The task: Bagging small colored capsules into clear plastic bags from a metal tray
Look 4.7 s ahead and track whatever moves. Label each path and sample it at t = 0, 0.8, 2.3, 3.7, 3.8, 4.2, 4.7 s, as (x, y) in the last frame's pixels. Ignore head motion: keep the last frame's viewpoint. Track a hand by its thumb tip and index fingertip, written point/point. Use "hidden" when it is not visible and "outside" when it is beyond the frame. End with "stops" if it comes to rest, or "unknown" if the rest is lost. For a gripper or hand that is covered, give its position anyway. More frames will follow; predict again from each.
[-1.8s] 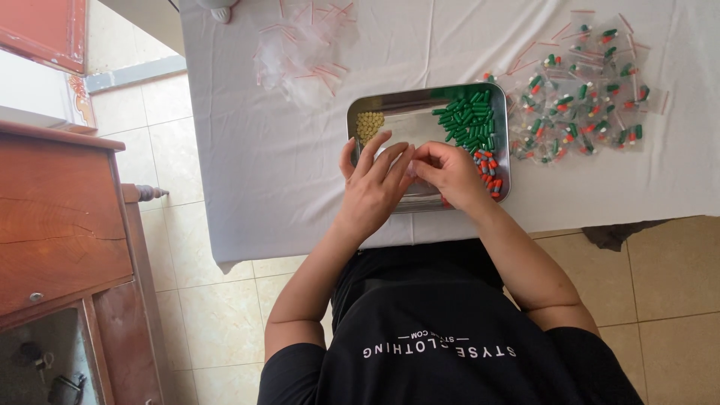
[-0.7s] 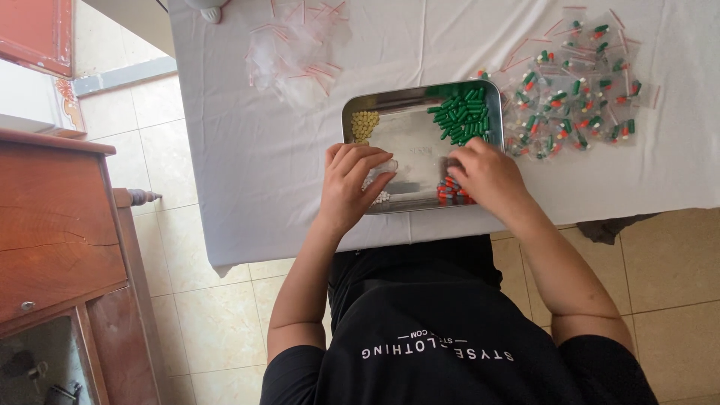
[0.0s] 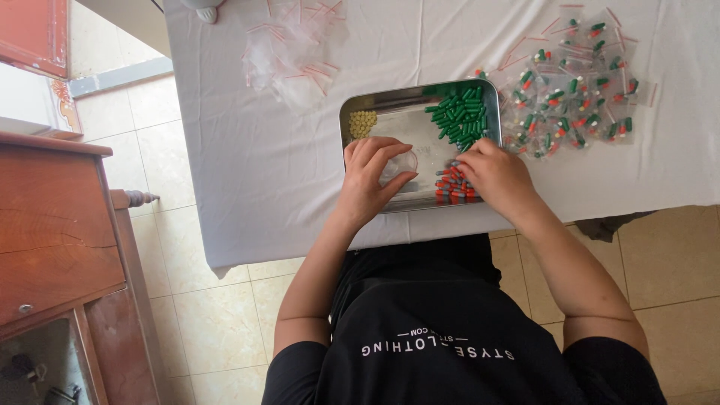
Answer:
small clear zip bag: (401, 164) (404, 160) (400, 155) (368, 159) (355, 155) (352, 162) (351, 161)
orange and gray capsule: hidden (403, 157) (397, 155) hidden hidden (350, 162) (348, 160)
green capsule: hidden hidden (434, 144) (372, 158) (356, 153) hidden hidden
left hand: (415, 171)/(408, 147) (420, 167)/(412, 139) (417, 163)/(404, 137) (383, 171)/(370, 142) (369, 162)/(354, 139) (367, 170)/(348, 146) (367, 169)/(348, 143)
right hand: (462, 168)/(461, 163) (456, 133)/(449, 118) (435, 139)/(436, 126) (457, 116)/(452, 113) (456, 115)/(451, 112) (391, 130)/(386, 121) (377, 123)/(380, 120)

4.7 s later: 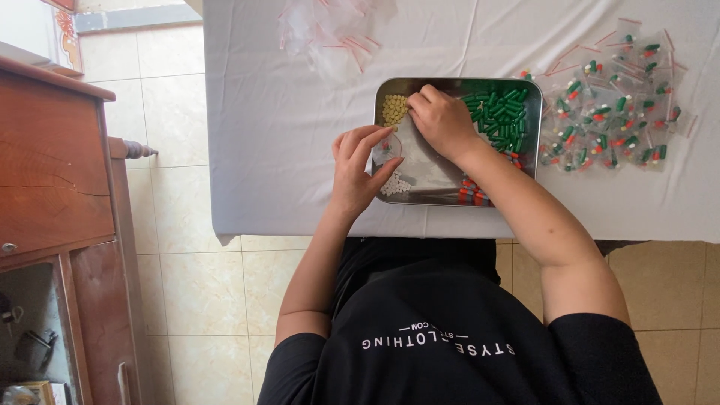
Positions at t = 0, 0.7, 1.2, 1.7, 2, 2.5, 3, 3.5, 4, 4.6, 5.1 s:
small clear zip bag: (387, 147) (390, 143) (390, 141) (395, 143) (393, 144) (388, 145) (371, 143) (382, 147) (399, 153) (425, 159) (431, 161)
orange and gray capsule: (385, 146) hidden hidden hidden hidden hidden (362, 147) hidden hidden (419, 158) (429, 160)
green capsule: hidden (386, 146) (388, 143) (393, 144) (391, 146) (378, 152) (360, 152) (371, 155) (391, 162) (423, 169) (434, 167)
small yellow pill: hidden (415, 106) (414, 108) (406, 137) hidden hidden hidden hidden hidden hidden hidden
left hand: (402, 158)/(389, 128) (404, 151)/(390, 126) (405, 148)/(391, 122) (409, 151)/(398, 124) (409, 152)/(397, 125) (399, 155)/(387, 127) (385, 151)/(370, 122) (396, 156)/(383, 129) (411, 163)/(403, 136) (420, 167)/(423, 141) (429, 147)/(430, 148)
right hand: (412, 112)/(416, 109) (420, 108)/(422, 104) (418, 107)/(418, 103) (413, 139)/(410, 136) (413, 148)/(404, 143) (435, 146)/(422, 138) (402, 175)/(403, 169) (414, 153)/(414, 147) (410, 150)/(409, 141) (433, 149)/(431, 152) (448, 143)/(446, 143)

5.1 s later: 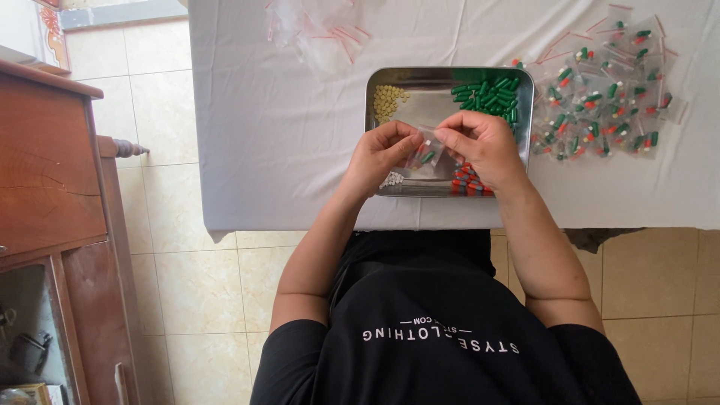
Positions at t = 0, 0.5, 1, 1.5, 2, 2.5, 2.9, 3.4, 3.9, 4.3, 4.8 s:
small clear zip bag: (423, 151) (429, 162) (437, 159) (439, 157) (454, 156) (580, 108) (625, 65) hidden hidden hidden hidden
small clear zip bag: hidden hidden hidden hidden hidden hidden (326, 55) (287, 59) (410, 112) (421, 113) (423, 112)
orange and gray capsule: (422, 150) (423, 159) (430, 160) (432, 157) (449, 158) (572, 106) hidden hidden hidden hidden hidden
green capsule: (426, 156) (431, 165) (439, 165) (439, 163) (456, 163) (577, 109) hidden hidden hidden hidden hidden
left hand: (421, 137)/(422, 137) (430, 139)/(428, 139) (435, 141)/(433, 141) (435, 140)/(433, 137) (448, 143)/(443, 141) (313, 72)/(315, 76) (315, 52)/(308, 54) (277, 62)/(281, 61) (407, 123)/(392, 98) (433, 129)/(430, 121) (430, 126)/(429, 122)
right hand: (440, 132)/(438, 132) (440, 142)/(438, 143) (443, 141)/(444, 145) (453, 140)/(451, 142) (466, 142)/(466, 146) (609, 99)/(608, 105) (649, 63)/(645, 63) (628, 74)/(635, 55) (428, 121)/(425, 110) (443, 126)/(436, 111) (438, 131)/(434, 114)

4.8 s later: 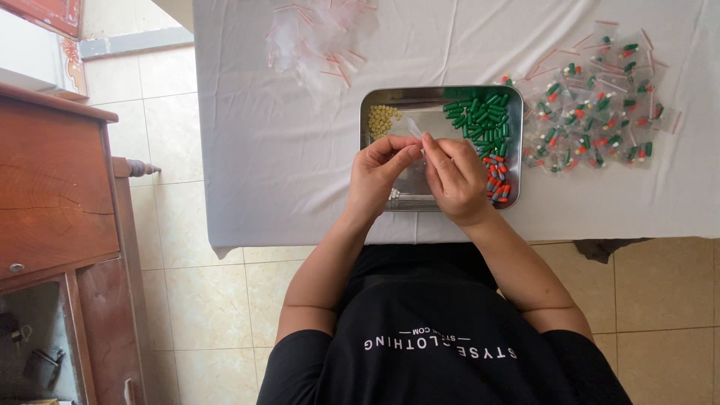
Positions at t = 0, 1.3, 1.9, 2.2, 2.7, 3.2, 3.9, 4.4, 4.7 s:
small clear zip bag: (412, 133) (413, 151) (412, 154) (413, 146) (431, 144) (442, 149) (447, 157) (458, 153) (462, 153)
left hand: (420, 145)/(419, 142) (409, 165)/(404, 169) (405, 167)/(399, 168) (412, 158)/(406, 159) (438, 151)/(444, 127) (447, 154)/(455, 131) (431, 147)/(433, 137) (470, 165)/(470, 135) (468, 163)/(474, 140)
right hand: (426, 151)/(421, 135) (432, 149)/(426, 146) (422, 151)/(410, 144) (420, 144)/(414, 137) (430, 141)/(437, 138) (437, 146)/(444, 148) (461, 149)/(468, 157) (461, 147)/(470, 161) (460, 149)/(472, 162)

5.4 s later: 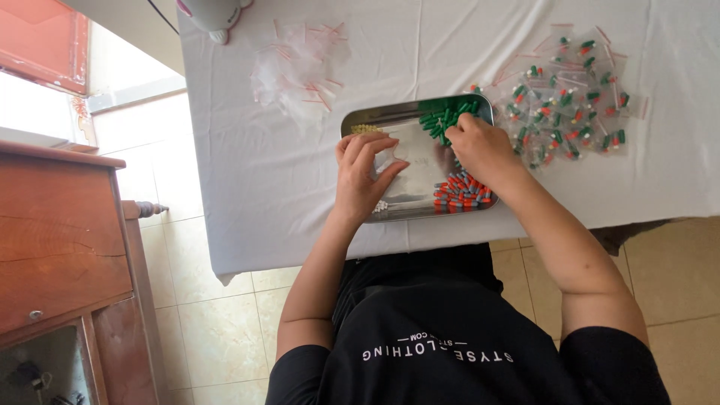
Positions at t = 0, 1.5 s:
small clear zip bag: (387, 158) (417, 174)
left hand: (407, 162)/(394, 143) (430, 183)/(421, 164)
right hand: (455, 146)/(459, 142) (450, 174)/(458, 172)

